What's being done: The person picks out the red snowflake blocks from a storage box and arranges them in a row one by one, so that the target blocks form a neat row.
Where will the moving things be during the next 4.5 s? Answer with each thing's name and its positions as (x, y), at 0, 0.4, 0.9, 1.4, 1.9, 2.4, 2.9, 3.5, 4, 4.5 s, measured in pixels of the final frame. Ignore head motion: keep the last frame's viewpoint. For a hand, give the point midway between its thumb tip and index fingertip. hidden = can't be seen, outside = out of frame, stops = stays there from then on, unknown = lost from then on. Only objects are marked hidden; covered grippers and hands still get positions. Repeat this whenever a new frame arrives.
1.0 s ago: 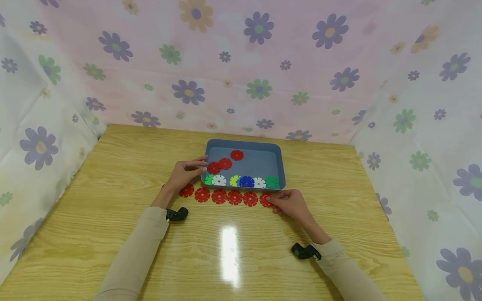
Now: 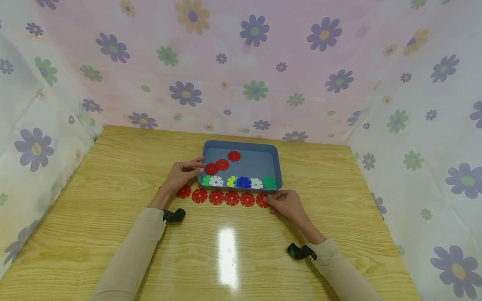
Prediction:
red snowflake block: (234, 156) (234, 156) (234, 156) (234, 156) (234, 156) (232, 155) (231, 160) (235, 166) (236, 165) (236, 156)
right hand: (272, 202) (272, 202) (270, 194) (258, 161) (247, 155) (240, 153) (235, 157) (238, 165) (241, 163) (240, 154)

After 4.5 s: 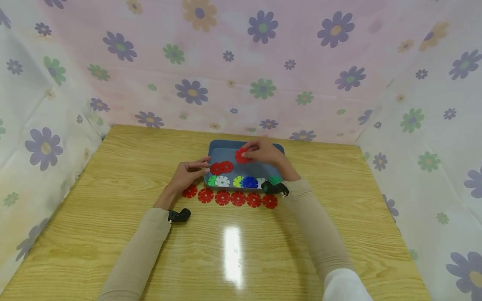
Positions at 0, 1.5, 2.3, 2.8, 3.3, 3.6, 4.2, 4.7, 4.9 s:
red snowflake block: (242, 156) (285, 197) stops
right hand: (246, 153) (293, 196) (293, 200) stops

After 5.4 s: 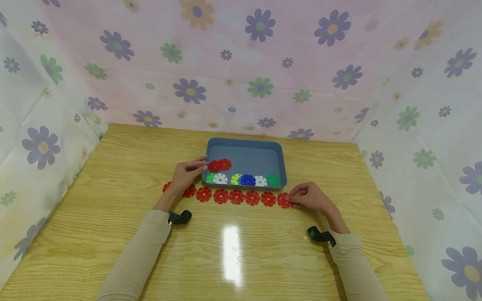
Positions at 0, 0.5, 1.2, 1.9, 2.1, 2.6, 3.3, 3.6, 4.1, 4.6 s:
red snowflake block: (225, 165) (225, 165) (225, 165) (225, 165) (225, 165) (225, 165) (224, 166) (228, 170) (232, 167) (239, 158)
right hand: (293, 200) (294, 200) (283, 199) (243, 166) (240, 160) (237, 154) (230, 166) (234, 166) (236, 165) (243, 155)

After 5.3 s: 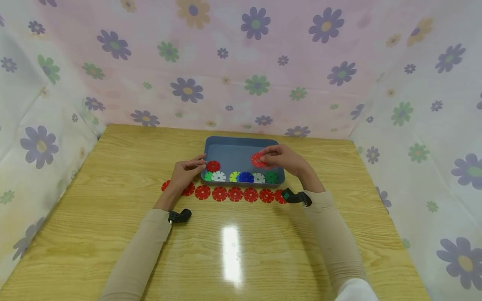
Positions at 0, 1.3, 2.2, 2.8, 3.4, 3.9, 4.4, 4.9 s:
red snowflake block: (260, 160) (294, 189) (300, 196) stops
right hand: (265, 157) (303, 186) (309, 194) (307, 196) (307, 196) (301, 186) (265, 173) (249, 154)

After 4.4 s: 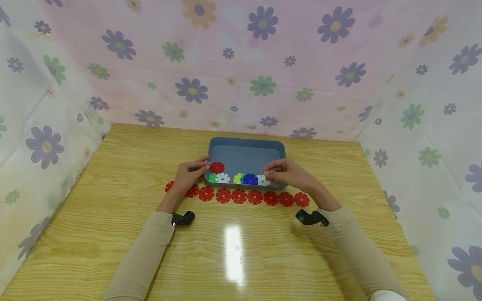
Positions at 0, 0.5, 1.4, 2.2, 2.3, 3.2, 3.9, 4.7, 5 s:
red snowflake block: (217, 167) (217, 167) (217, 167) (217, 168) (217, 168) (216, 175) (220, 170) (232, 160) (243, 159)
right hand: (270, 175) (254, 155) (228, 162) (223, 166) (223, 167) (222, 172) (226, 167) (235, 156) (245, 158)

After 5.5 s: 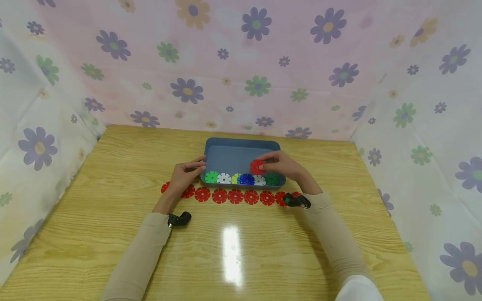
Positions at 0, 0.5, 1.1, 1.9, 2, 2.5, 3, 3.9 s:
red snowflake block: (258, 166) (287, 166) (317, 189) (315, 199) stops
right hand: (263, 164) (292, 162) (323, 185) (321, 196) stops

